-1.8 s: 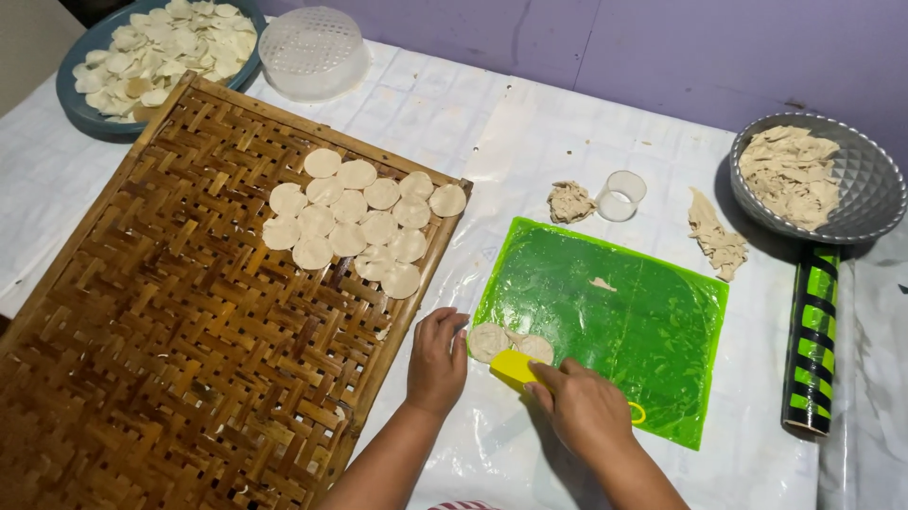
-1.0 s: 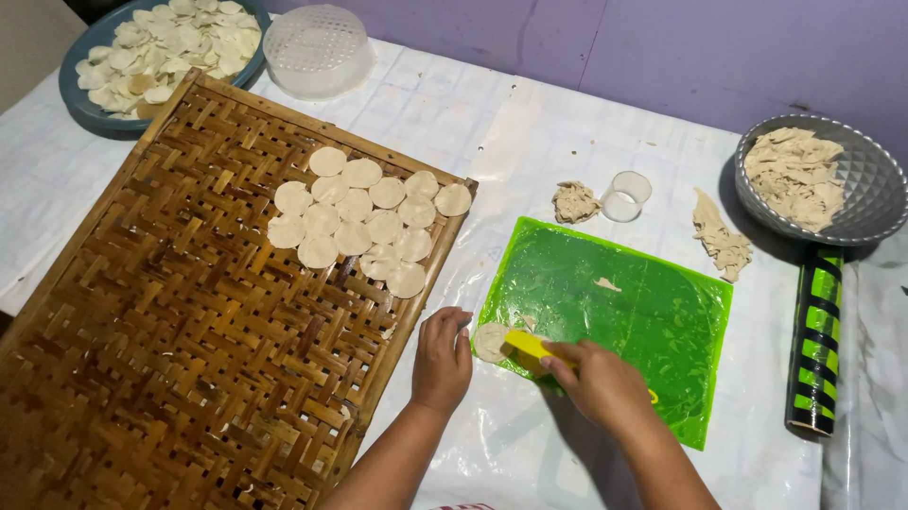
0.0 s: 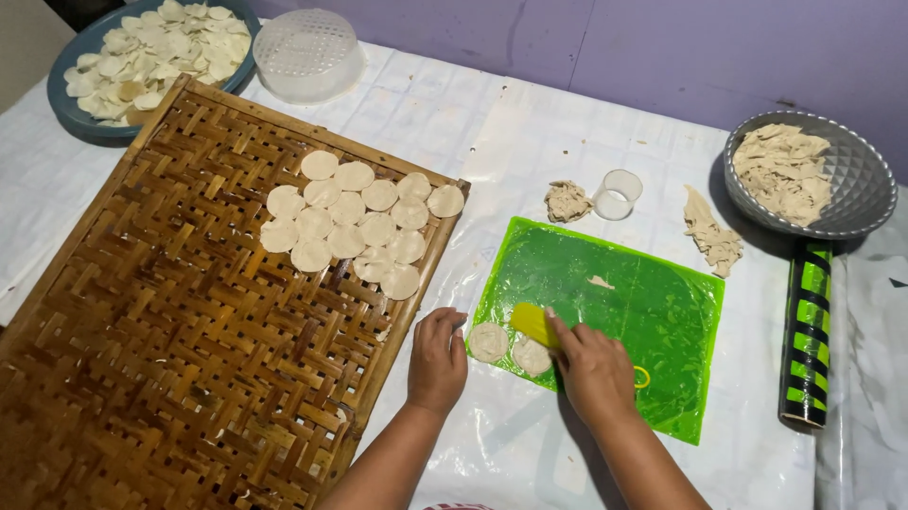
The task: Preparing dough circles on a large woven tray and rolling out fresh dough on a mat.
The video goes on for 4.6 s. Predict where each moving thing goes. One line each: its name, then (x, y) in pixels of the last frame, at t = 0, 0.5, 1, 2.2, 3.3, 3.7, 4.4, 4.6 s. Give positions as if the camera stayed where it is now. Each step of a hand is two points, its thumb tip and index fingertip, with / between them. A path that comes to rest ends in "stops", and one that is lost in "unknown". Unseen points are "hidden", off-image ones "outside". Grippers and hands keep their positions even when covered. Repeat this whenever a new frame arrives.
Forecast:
yellow spatula: (546, 331) (581, 304) (614, 291) (583, 373) (602, 376) (609, 376) (603, 379) (596, 376)
dough circle: (531, 356) (531, 356) (531, 356) (538, 357) (420, 258) (435, 234) stops
left hand: (458, 334)/(463, 319) (458, 334)/(463, 319) (457, 334)/(461, 319) (555, 386)/(540, 356) (421, 255)/(420, 253) (427, 221)/(423, 219) (409, 225)/(413, 217) (401, 229)/(395, 194)
right hand: (555, 353)/(551, 311) (582, 334)/(581, 295) (618, 315)/(628, 274) (576, 392)/(579, 366) (600, 394)/(608, 367) (606, 394)/(614, 366) (603, 397)/(611, 370) (596, 395)/(604, 368)

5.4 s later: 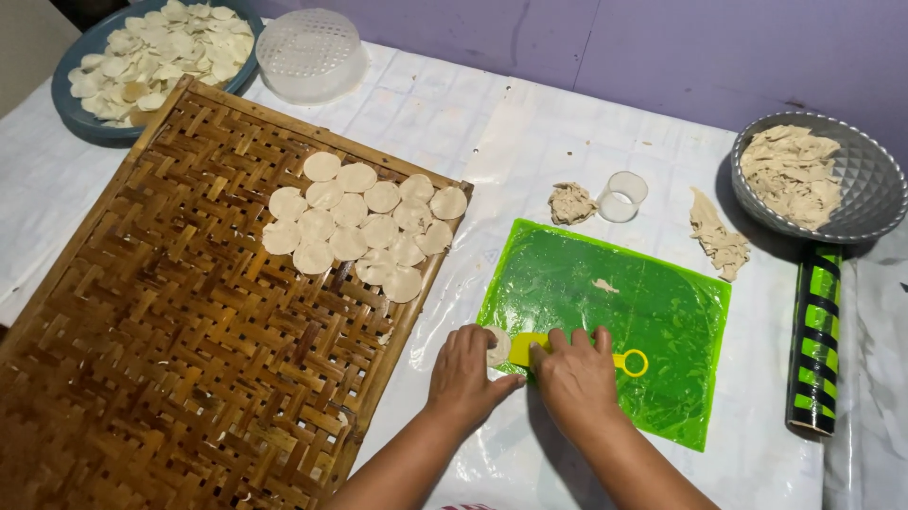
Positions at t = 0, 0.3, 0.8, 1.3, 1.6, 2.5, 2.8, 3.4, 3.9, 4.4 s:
yellow spatula: (539, 351) (545, 344) (575, 357) (579, 367) (579, 366) (594, 350) (617, 277) (577, 242) (588, 258) (575, 286)
dough circle: (495, 346) (497, 345) (450, 338) (370, 285) (348, 275) (357, 276) (338, 281) stops
lump of dough: (572, 203) (572, 203) (572, 203) (572, 203) (572, 203) (572, 203) (572, 203) (555, 201) (548, 232) (572, 266)
left hand: (517, 378)/(493, 340) (508, 356)/(497, 344) (444, 330)/(444, 326) (359, 272)/(361, 270) (332, 263)/(332, 262) (364, 286)/(353, 273) (471, 314)/(463, 290) (484, 319)/(465, 292) (477, 318)/(460, 293) (475, 318)/(457, 290)
right hand: (543, 358)/(538, 353) (538, 360)/(535, 340) (568, 375)/(573, 351) (574, 385)/(581, 358) (574, 385)/(582, 358) (592, 370)/(596, 341) (623, 290)/(632, 282) (573, 247)/(590, 229) (605, 278)/(601, 244) (588, 287)/(578, 280)

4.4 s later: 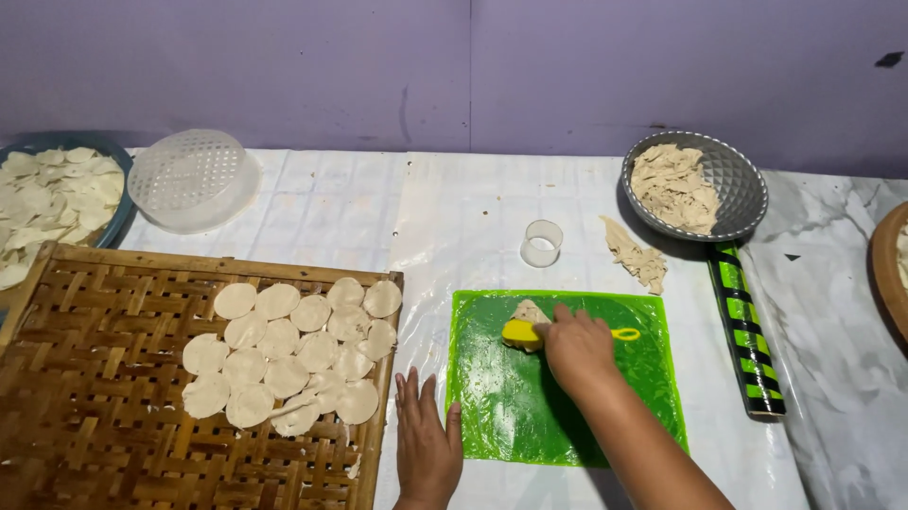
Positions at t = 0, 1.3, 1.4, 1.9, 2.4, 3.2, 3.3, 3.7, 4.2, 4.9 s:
yellow spatula: (535, 334) (649, 280) (646, 279) (565, 358) (557, 363) (698, 415) (694, 417) (707, 435) stops
green and black striped rolling pin: (745, 326) (745, 326) (745, 326) (745, 326) (745, 326) (745, 326) (745, 326) (750, 325) (557, 370) (550, 332)
lump of dough: (528, 320) (543, 353) (543, 353) (538, 354) (540, 358) (556, 355) (556, 355) (556, 355) (546, 346) (551, 355)
long ragged dough scrap: (636, 258) (626, 257) (623, 254) (554, 321) (559, 331) hidden hidden hidden hidden hidden
left hand: (454, 403)/(426, 379) (452, 407)/(422, 384) (452, 407)/(423, 384) (456, 403)/(425, 379) (456, 400)/(426, 376) (454, 402)/(428, 378) (450, 401)/(427, 379) (401, 399)/(408, 379) (516, 341)/(499, 300) (509, 289)/(484, 254)
right hand: (549, 338)/(537, 331) (650, 279)/(658, 285) (644, 278)/(651, 290) (611, 387)/(584, 347) (593, 402)/(559, 357) (705, 454)/(704, 414) (711, 433)/(719, 407) (743, 380)/(782, 366) (603, 392)/(592, 347) (573, 284)/(591, 257)

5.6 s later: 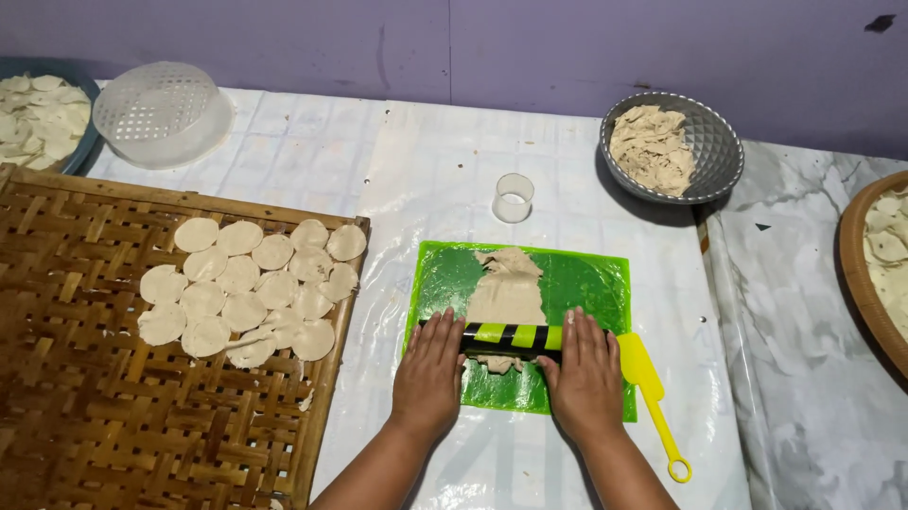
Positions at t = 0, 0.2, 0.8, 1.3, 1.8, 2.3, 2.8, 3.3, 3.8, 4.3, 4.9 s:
green and black striped rolling pin: (511, 339) (511, 349) (513, 297) (510, 275) (506, 312) (507, 337) (506, 348) (509, 309) (505, 338) (503, 281) (506, 290)
lump of dough: (506, 305) (508, 309) (511, 322) (509, 311) (507, 296) (510, 305) (510, 306) (509, 328) stops
left hand: (461, 355)/(457, 317) (461, 367)/(459, 328) (481, 261)/(469, 234) (473, 229)/(458, 194) (469, 311)/(461, 278) (443, 347)/(460, 312) (474, 344)/(462, 301) (476, 268)/(462, 233) (480, 352)/(468, 313) (477, 294)/(473, 250) (475, 291)/(468, 254)
right hand: (541, 356)/(571, 313) (542, 375)/(573, 330) (539, 265)/(557, 236) (534, 226)/(555, 196) (532, 311)/(552, 271) (551, 361)/(549, 316) (533, 349)/(562, 305) (527, 263)/(540, 239) (537, 288)/(537, 291) (542, 273)/(553, 258) (535, 290)/(560, 256)

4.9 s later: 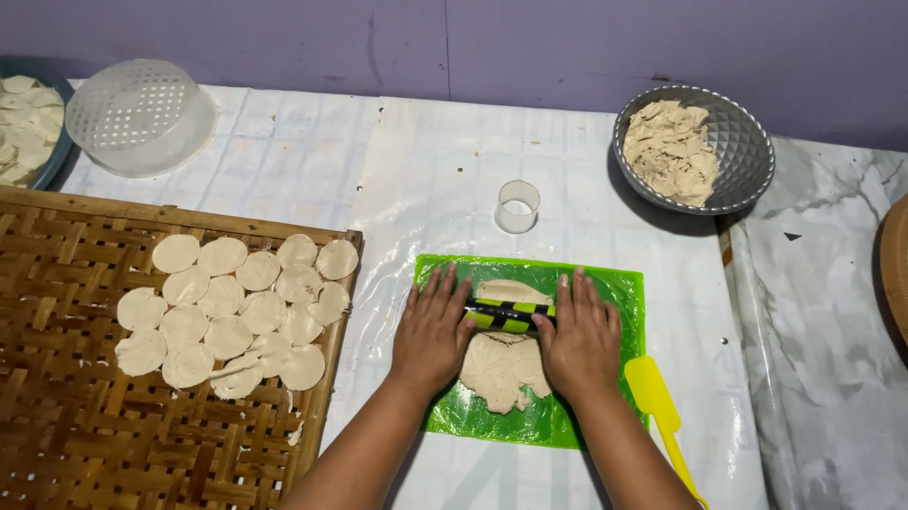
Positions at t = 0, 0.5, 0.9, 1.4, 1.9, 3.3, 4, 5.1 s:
green and black striped rolling pin: (506, 317) (505, 327) (508, 307) (504, 380) (504, 354) (506, 383) (502, 295) (499, 343)
lump of dough: (505, 348) (505, 354) (509, 345) (506, 339) (506, 332) (506, 342) (506, 335) (503, 321)
left hand: (473, 318)/(465, 278) (471, 336)/(459, 294) (480, 294)/(466, 261) (453, 383)/(458, 349) (469, 328)/(463, 295) (433, 387)/(446, 353) (464, 252)/(453, 221) (455, 356)/(443, 313)
right hand: (538, 315)/(565, 277) (534, 339)/(566, 296) (536, 297)/(560, 259) (552, 407)/(552, 359) (538, 333)/(558, 298) (565, 413)/(560, 365) (536, 251)/(548, 225) (532, 363)/(557, 318)

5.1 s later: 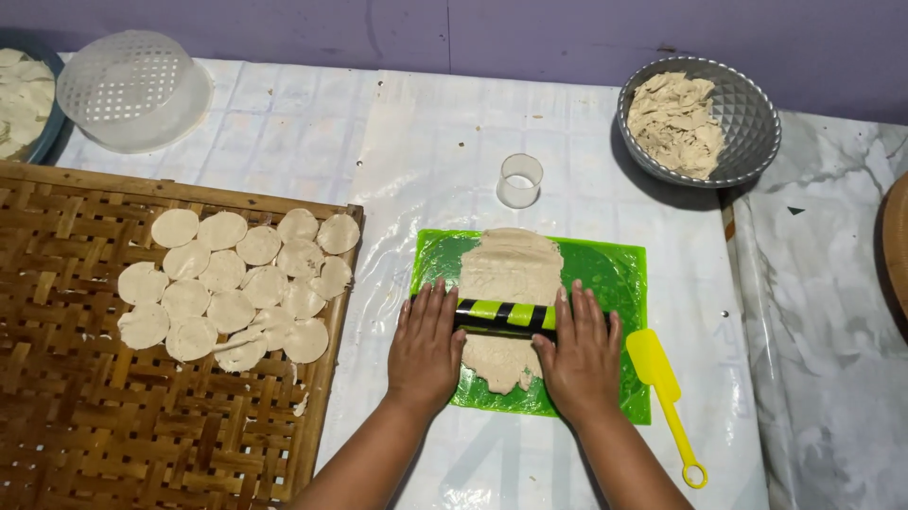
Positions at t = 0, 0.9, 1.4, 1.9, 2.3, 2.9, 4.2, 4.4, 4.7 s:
green and black striped rolling pin: (505, 317) (514, 250) (513, 235) (512, 262) (508, 287) (507, 286) (508, 313) (504, 329) (500, 352)
left hand: (461, 330)/(449, 288) (477, 198)/(462, 168) (473, 175)/(455, 143) (470, 228)/(454, 188) (472, 290)/(451, 245) (464, 267)/(450, 231) (466, 259)/(442, 219) (458, 292)/(447, 254) (455, 340)/(446, 303)
right hand: (537, 338)/(562, 293) (544, 202)/(563, 180) (550, 167)/(572, 152) (548, 228)/(567, 198) (541, 298)/(571, 254) (527, 282)/(555, 243) (544, 264)/(556, 237) (541, 296)/(553, 264) (538, 349)/(560, 306)

